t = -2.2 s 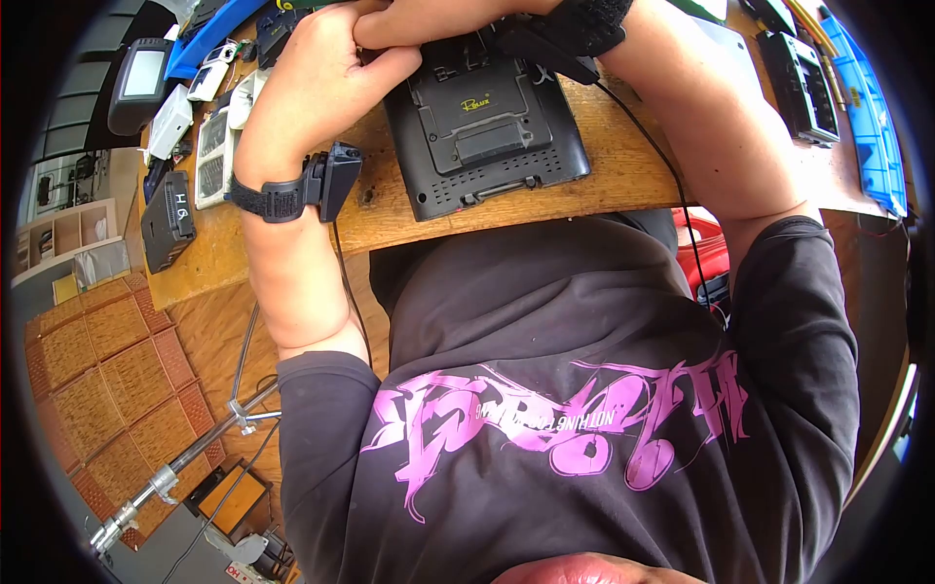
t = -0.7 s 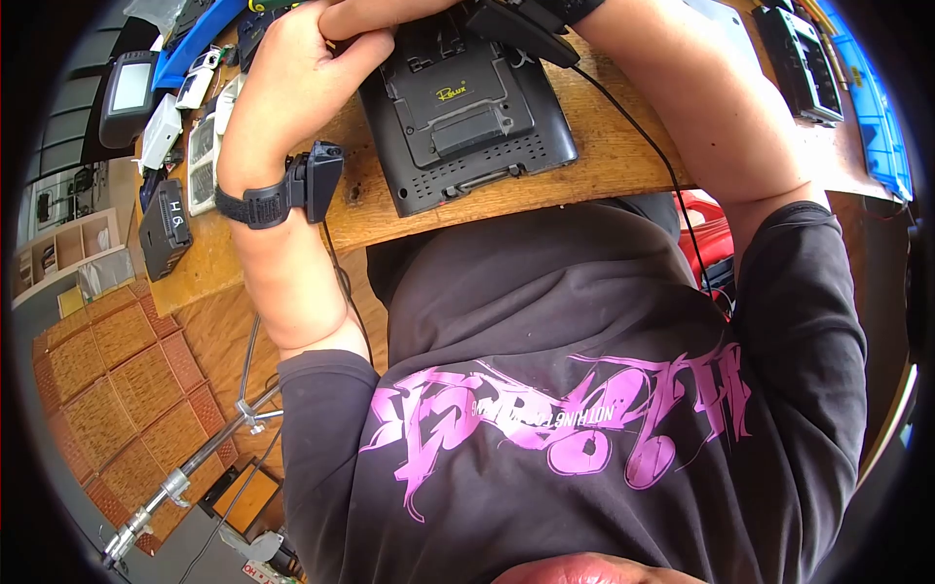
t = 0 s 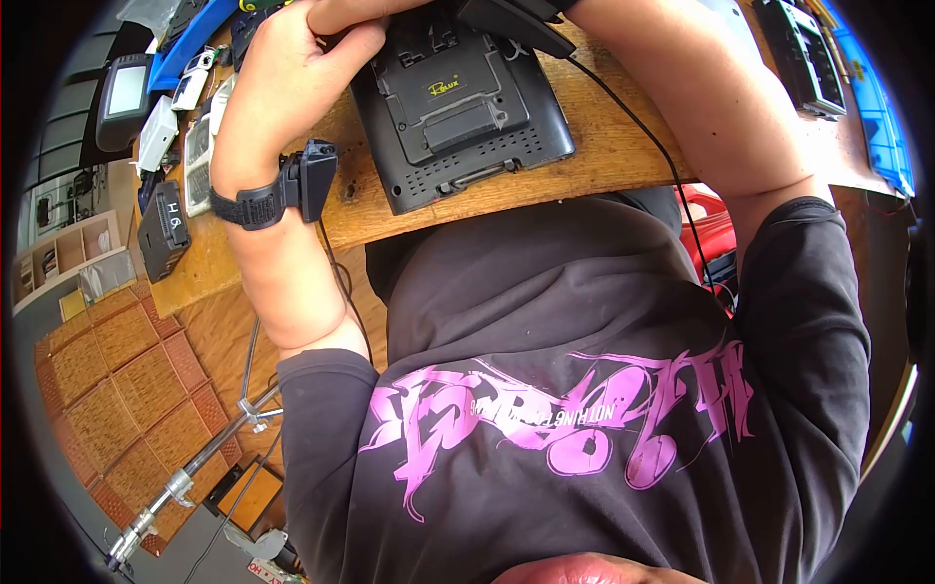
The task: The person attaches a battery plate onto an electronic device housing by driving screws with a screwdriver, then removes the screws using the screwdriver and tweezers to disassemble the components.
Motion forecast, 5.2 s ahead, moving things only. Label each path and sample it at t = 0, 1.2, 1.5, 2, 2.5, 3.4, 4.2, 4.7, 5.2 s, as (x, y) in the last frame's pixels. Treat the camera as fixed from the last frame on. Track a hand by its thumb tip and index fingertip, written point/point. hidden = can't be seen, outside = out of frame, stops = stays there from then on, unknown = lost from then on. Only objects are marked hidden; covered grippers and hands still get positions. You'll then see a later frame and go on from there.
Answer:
left hand: (371, 28)/(364, 14) (377, 17)/outside (372, 18)/(373, 1) stops

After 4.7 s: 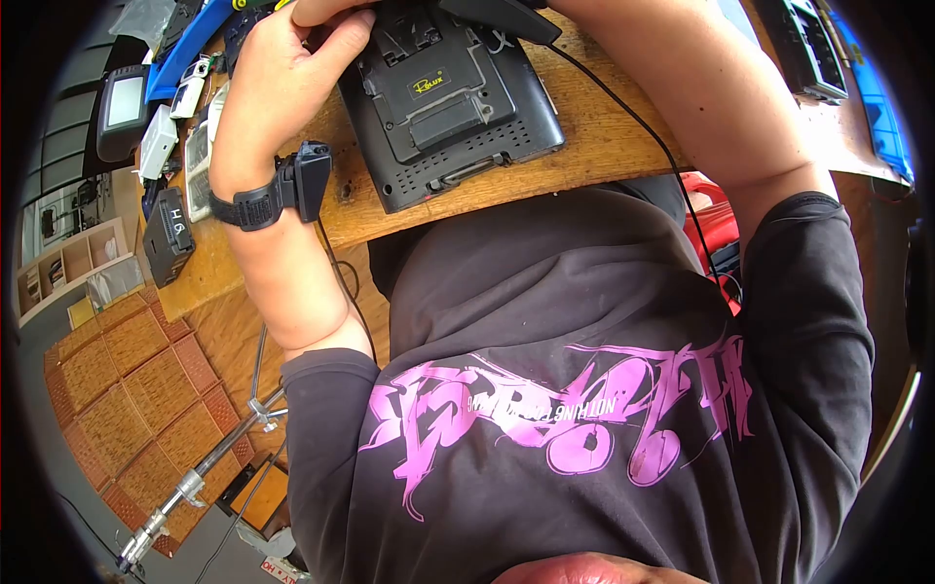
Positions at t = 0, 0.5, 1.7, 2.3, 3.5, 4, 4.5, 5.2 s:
green screwdriver with yellow cap: (254, 4) (255, 3) outside outside outside outside outside outside
right hand: (308, 18)/outside (310, 20)/outside (306, 22)/outside (316, 15)/(344, 6) (308, 17)/(338, 4) (321, 16)/(344, 10) (318, 15)/(346, 6) (310, 22)/(344, 15)

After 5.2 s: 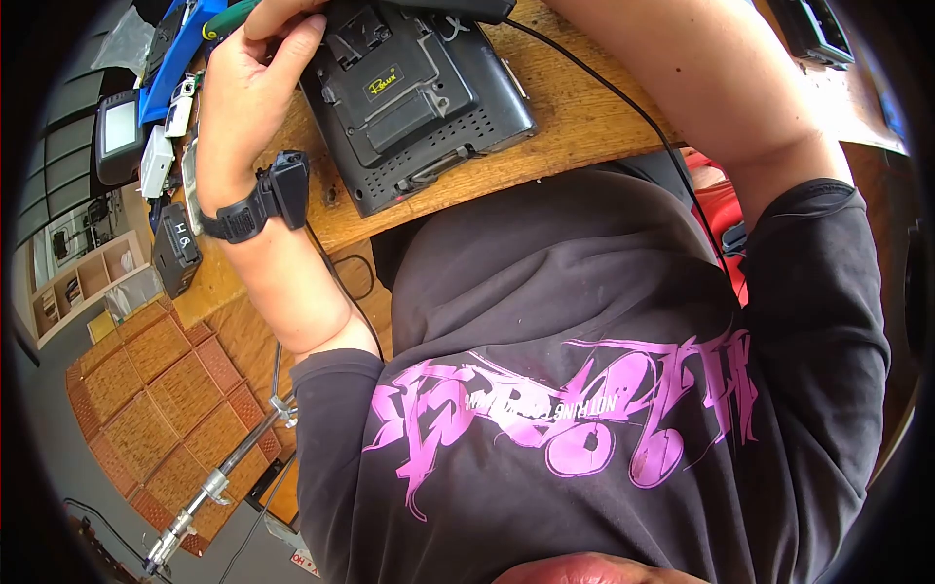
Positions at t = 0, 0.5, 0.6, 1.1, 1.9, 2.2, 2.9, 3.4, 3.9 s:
left hand: (304, 27)/(306, 17) (301, 28)/(303, 16) (301, 28)/(302, 16) (295, 29)/(294, 17) (296, 24)/outside (309, 19)/outside (321, 17)/outside (292, 28)/(297, 3) (329, 13)/outside
right hand: (260, 42)/(301, 24) (262, 49)/(298, 37) (266, 46)/(302, 33) (266, 47)/(308, 31) (262, 49)/(300, 28) (252, 64)/(294, 46) (269, 58)/(296, 57) (263, 50)/(305, 37) (262, 50)/(307, 37)

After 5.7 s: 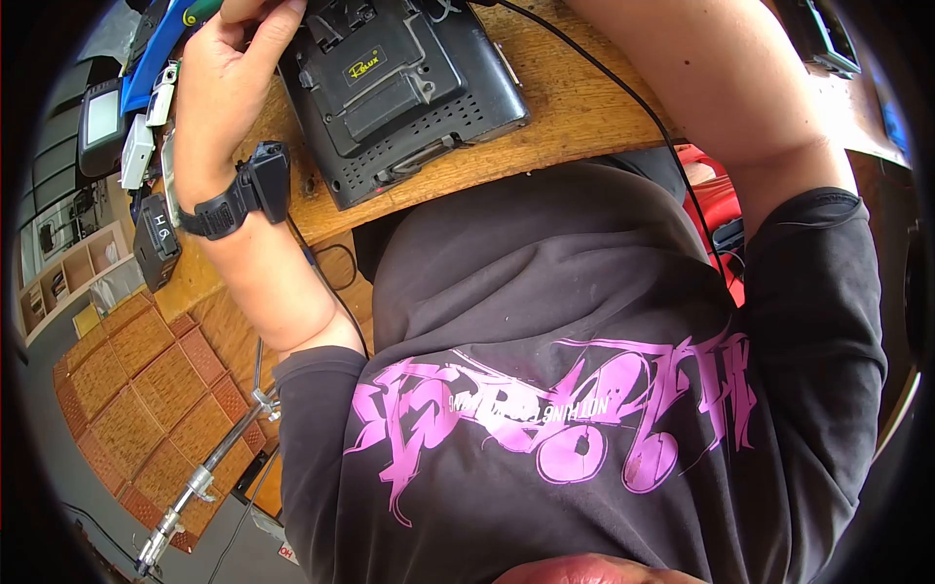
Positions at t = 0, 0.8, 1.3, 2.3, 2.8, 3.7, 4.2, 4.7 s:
green screwdriver with yellow cap: (207, 7) (198, 17) hidden hidden hidden outside outside outside

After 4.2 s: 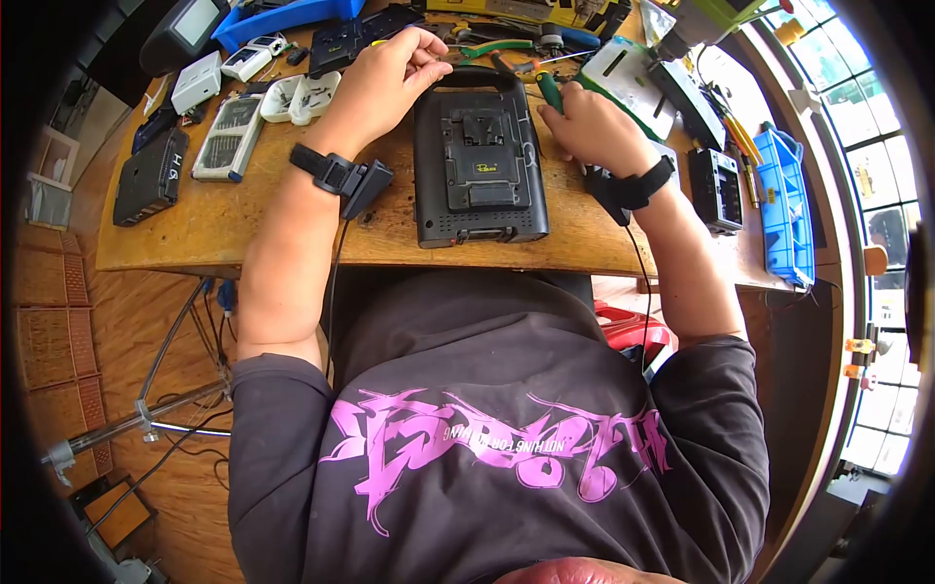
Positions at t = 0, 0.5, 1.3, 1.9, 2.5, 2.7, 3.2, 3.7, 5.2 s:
green screwdriver with yellow cap: (554, 99) (545, 138) (545, 138) (545, 138) (545, 138) (538, 138) (543, 140) (589, 33) (604, 63)
left hand: (445, 66)/(439, 50) (443, 69)/(438, 52) (448, 69)/(439, 52) (451, 70)/(442, 54) (475, 96)/(470, 75) (477, 105)/(475, 81) (478, 79)/(477, 59) (427, 36)/(428, 23) (418, 55)/(425, 34)
right hand: (546, 110)/(569, 115) (594, 71)/(591, 46) (766, 110)/(786, 39) (832, 178)/(841, 125) (547, 101)/(566, 84) (537, 112)/(557, 93) (537, 119)/(546, 98) (619, 22)/(612, 1) (632, 60)/(647, 39)

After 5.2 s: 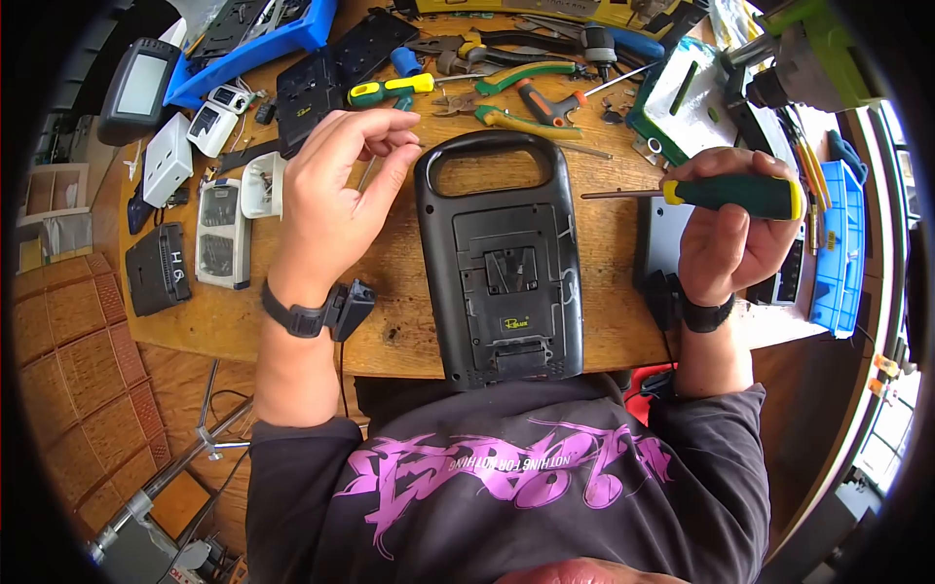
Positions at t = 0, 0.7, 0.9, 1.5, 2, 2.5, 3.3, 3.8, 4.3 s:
green screwdriver with yellow cap: (690, 193) (880, 286) (872, 265) (806, 213) (760, 226) (609, 334) (570, 324) (562, 305) (585, 335)
left hand: (410, 146)/(412, 114) (541, 132)/(550, 113) (489, 35)/(497, 11) (244, 144)/(247, 129) (362, 189)/(367, 152) (516, 307)/(540, 244) (511, 297)/(528, 253) (512, 300)/(529, 250) (541, 301)/(552, 281)
right hand: (733, 207)/(761, 151) (896, 341)/(907, 299) (896, 297)/(906, 262) (844, 224)/(854, 182) (810, 221)/(825, 152) (610, 369)/(689, 249) (560, 341)/(608, 261) (604, 295)/(585, 224) (592, 316)/(592, 252)

